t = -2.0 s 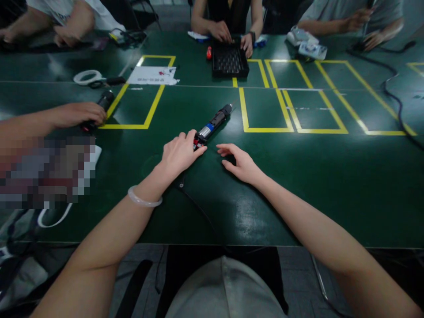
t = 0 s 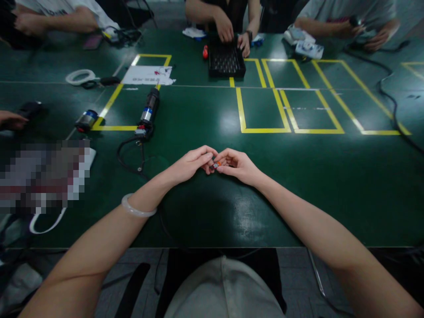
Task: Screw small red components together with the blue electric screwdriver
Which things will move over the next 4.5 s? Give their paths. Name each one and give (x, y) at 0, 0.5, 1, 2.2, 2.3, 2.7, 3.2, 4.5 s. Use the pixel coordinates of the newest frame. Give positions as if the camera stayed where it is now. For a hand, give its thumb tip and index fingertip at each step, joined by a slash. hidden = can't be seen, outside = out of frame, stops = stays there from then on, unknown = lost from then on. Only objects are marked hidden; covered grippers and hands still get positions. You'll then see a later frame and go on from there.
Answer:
black and blue electric screwdriver: (148, 113) (148, 113) (148, 113) (148, 113) (148, 113) (148, 113) (149, 111) (226, 138)
left hand: (215, 155)/(218, 158) (219, 163)/(218, 165) (218, 162)/(216, 157) (216, 161)/(215, 158) (215, 162)/(215, 158) (201, 146)/(199, 146) (150, 137)/(138, 131) (212, 166)/(209, 149)
right hand: (216, 170)/(216, 163) (218, 165)/(218, 157) stops

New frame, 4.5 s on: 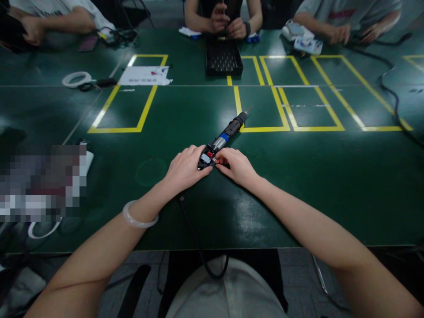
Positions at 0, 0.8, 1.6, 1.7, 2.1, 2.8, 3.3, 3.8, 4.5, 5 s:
black and blue electric screwdriver: (223, 139) (223, 137) (154, 111) (146, 113) stops
small red component: (217, 160) (214, 157) (145, 130) (143, 129) (140, 127) (213, 164) (216, 159) stops
left hand: (210, 167)/(207, 149) (216, 160)/(204, 150) (156, 130)/(138, 130) (151, 130)/(133, 122) (144, 128)/(139, 126) (215, 160)/(219, 147) (213, 154)/(213, 160) (216, 162)/(215, 160) stops

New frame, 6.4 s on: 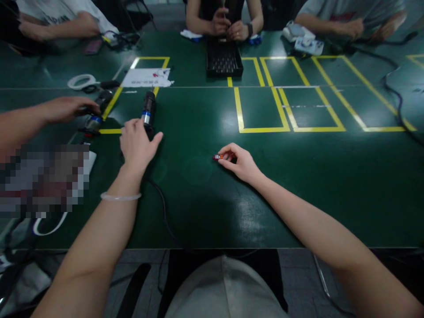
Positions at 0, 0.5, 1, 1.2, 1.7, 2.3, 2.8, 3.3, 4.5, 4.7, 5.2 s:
black and blue electric screwdriver: (147, 115) (146, 115) (175, 120) (193, 126) (211, 138) (212, 137) (211, 135) (198, 129) (151, 114) stops
small red component: (219, 157) (219, 158) (218, 158) (218, 159) (217, 160) (213, 159) (207, 158) (194, 149) (205, 156) (208, 157) (215, 158)
left hand: (162, 134)/(149, 122) (153, 135)/(141, 134) (178, 145)/(168, 139) (193, 153)/(183, 143) (213, 165)/(201, 154) (214, 165)/(202, 155) (212, 160)/(202, 147) (200, 151)/(187, 140) (187, 134)/(191, 140) (210, 149)/(216, 146) (215, 155)/(215, 158)
right hand: (219, 161)/(220, 156) (219, 161)/(218, 156) (219, 163)/(218, 157) (218, 163)/(218, 158) (218, 164)/(218, 161) (215, 162)/(215, 162) (214, 169)/(208, 161) (220, 166)/(216, 164) (217, 163)/(215, 162) (214, 163)/(213, 160) (215, 163)/(219, 156)

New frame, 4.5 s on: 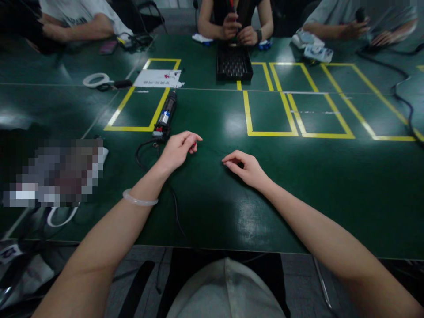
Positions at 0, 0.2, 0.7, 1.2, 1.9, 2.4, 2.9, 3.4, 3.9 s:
black and blue electric screwdriver: (166, 114) (166, 114) (166, 114) (166, 114) (166, 114) (162, 112) (168, 117) (207, 137) (214, 141)
small red component: (214, 156) (217, 158) (224, 159) (225, 161) (224, 160) (222, 158) (222, 158) (221, 160) (216, 164)
left hand: (197, 134)/(201, 141) (220, 150)/(226, 148) (225, 156)/(224, 159) (226, 165)/(224, 159) (224, 163)/(221, 160) (169, 135)/(152, 122) (173, 142)/(163, 134) (210, 165)/(200, 153) (212, 171)/(204, 158)

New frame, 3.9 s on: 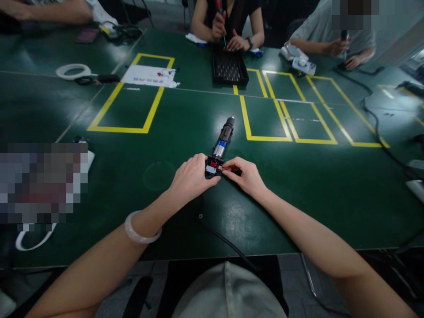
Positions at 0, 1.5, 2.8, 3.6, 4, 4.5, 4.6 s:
black and blue electric screwdriver: (221, 147) (168, 118) (155, 118) stops
small red component: (221, 169) (158, 141) (218, 173) (224, 171) stops
left hand: (216, 176)/(207, 162) (169, 142)/(151, 131) (222, 167)/(224, 152) (224, 175)/(223, 173) stops
right hand: (223, 172)/(223, 170) (226, 175)/(220, 170) (224, 180)/(220, 170) (227, 174)/(227, 165) (225, 177)/(226, 167) stops

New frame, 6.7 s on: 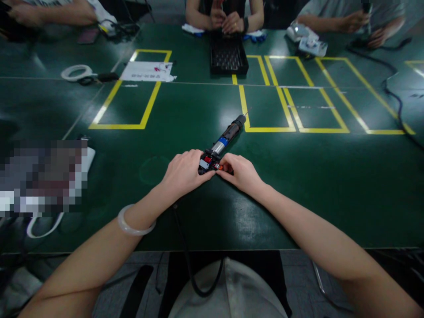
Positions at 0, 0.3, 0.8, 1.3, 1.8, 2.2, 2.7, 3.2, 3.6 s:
black and blue electric screwdriver: (222, 144) (222, 144) (222, 143) (221, 140) (196, 129) (157, 112) (154, 110) (150, 111) (148, 111)
small red component: (219, 166) (219, 167) (216, 165) (209, 160) (179, 146) (147, 133) (146, 132) hidden hidden
left hand: (213, 171)/(203, 160) (212, 171)/(205, 159) (213, 173)/(204, 159) (211, 164)/(198, 156) (185, 147)/(173, 141) (155, 133)/(134, 135) (155, 132)/(139, 128) (149, 125)/(138, 124) (139, 122)/(131, 124)
right hand: (218, 172)/(222, 170) (217, 172)/(222, 170) (218, 171)/(218, 169) (220, 169)/(213, 163) (221, 168)/(216, 167) (223, 168)/(219, 168) stops

